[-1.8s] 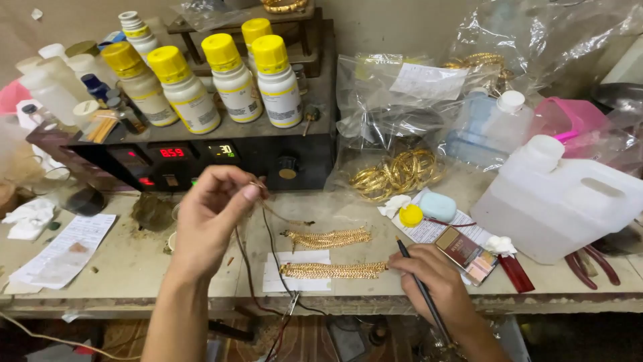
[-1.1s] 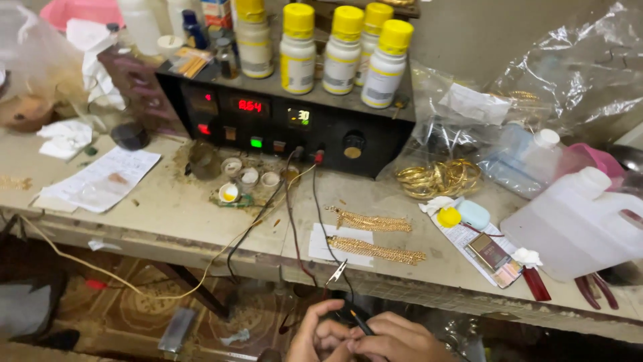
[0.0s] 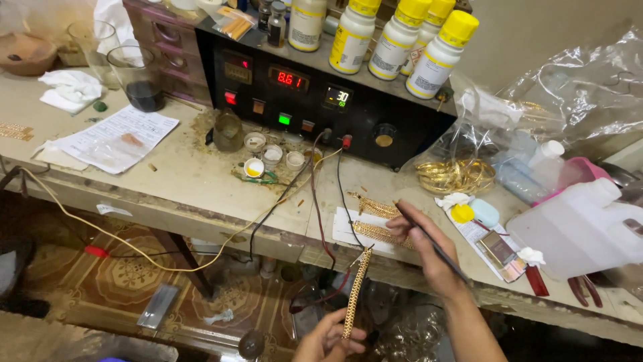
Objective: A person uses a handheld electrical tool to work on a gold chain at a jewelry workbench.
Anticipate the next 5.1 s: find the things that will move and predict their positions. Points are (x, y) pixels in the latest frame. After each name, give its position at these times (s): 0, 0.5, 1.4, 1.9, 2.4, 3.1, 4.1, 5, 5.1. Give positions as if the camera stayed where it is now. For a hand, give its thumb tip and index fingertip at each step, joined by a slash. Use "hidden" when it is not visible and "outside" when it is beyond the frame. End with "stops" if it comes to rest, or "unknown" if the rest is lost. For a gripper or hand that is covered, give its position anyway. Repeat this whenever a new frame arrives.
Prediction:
black electroplating pen: (432, 242) (346, 146) (284, 143) (311, 143) (459, 355) (440, 361) stops
gold chain bracelet: (356, 292) (369, 293) (384, 295) (376, 293) (375, 295) (373, 300) stops
right hand: (411, 232)/(399, 206) (321, 150)/(317, 155) (263, 156)/(265, 157) (288, 146)/(283, 145) (417, 351)/(417, 347) (394, 356)/(397, 355) stops

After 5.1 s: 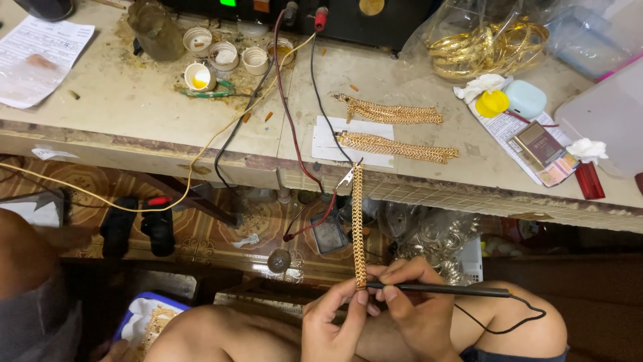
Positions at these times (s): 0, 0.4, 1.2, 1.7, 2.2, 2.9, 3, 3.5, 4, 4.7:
black electroplating pen: (438, 289) (438, 288) (440, 272) (440, 272) (439, 274) (439, 273) (439, 273) (439, 273) (449, 262) (435, 246)
left hand: (364, 293)/(372, 279) (365, 293)/(373, 280) (367, 294)/(366, 266) (368, 295)/(366, 264) (368, 296)/(364, 264) (370, 294)/(368, 264) (370, 295)/(368, 264) (369, 295)/(367, 265) (370, 296)/(366, 263) (369, 289)/(360, 253)
right hand: (387, 286)/(387, 283) (387, 285)/(388, 282) (388, 268)/(390, 268) (389, 269)/(389, 269) (386, 271)/(387, 271) (390, 269)/(391, 270) (390, 269)/(391, 271) (390, 269)/(391, 270) (395, 259)/(396, 261) (387, 251)/(388, 252)

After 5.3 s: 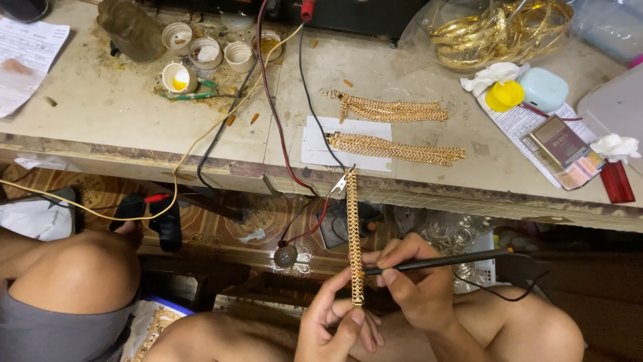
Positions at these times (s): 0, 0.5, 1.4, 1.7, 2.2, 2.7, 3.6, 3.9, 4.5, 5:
black electroplating pen: (436, 261) (436, 263) (437, 259) (434, 256) (434, 256) (433, 257) (433, 260) (433, 259) (436, 245) (432, 233)
left hand: (363, 308)/(356, 264) (366, 310)/(355, 265) (365, 308)/(353, 260) (364, 305)/(354, 257) (364, 310)/(356, 257) (364, 312)/(356, 259) (366, 311)/(356, 258) (366, 309)/(358, 259) (361, 308)/(356, 253) (357, 311)/(353, 248)
right hand: (383, 266)/(386, 267) (382, 269)/(385, 267) (385, 260)/(386, 260) (382, 256)/(383, 256) (382, 256)/(383, 256) (383, 258)/(384, 256) (379, 261)/(381, 260) (381, 259)/(382, 258) (385, 251)/(387, 250) (378, 241)/(382, 240)

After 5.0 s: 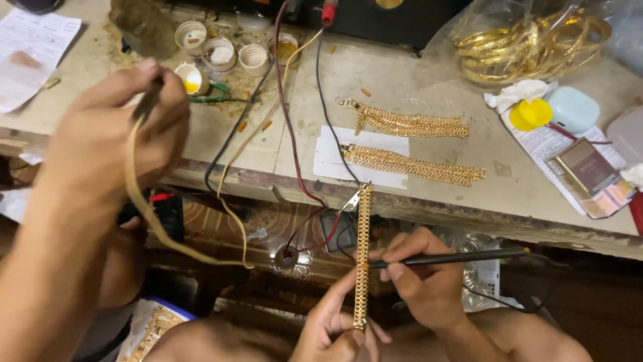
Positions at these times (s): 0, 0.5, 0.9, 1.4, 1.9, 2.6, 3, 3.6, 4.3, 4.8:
left hand: (364, 333)/(362, 264) (365, 333)/(361, 265) (365, 333)/(362, 264) (368, 332)/(361, 266) (370, 331)/(361, 266) (376, 327)/(364, 260) stops

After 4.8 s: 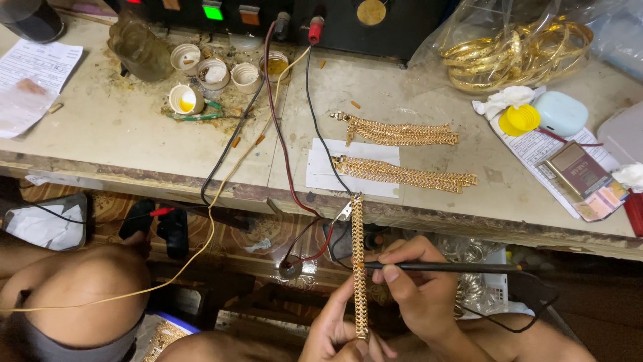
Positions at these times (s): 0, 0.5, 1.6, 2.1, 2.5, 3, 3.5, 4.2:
right hand: (386, 264)/(386, 265) (391, 257)/(393, 254) (387, 255)/(389, 254) (387, 255)/(390, 255) (386, 255)/(387, 253) (385, 256)/(385, 255) (384, 255)/(385, 254) (385, 245)/(386, 241)

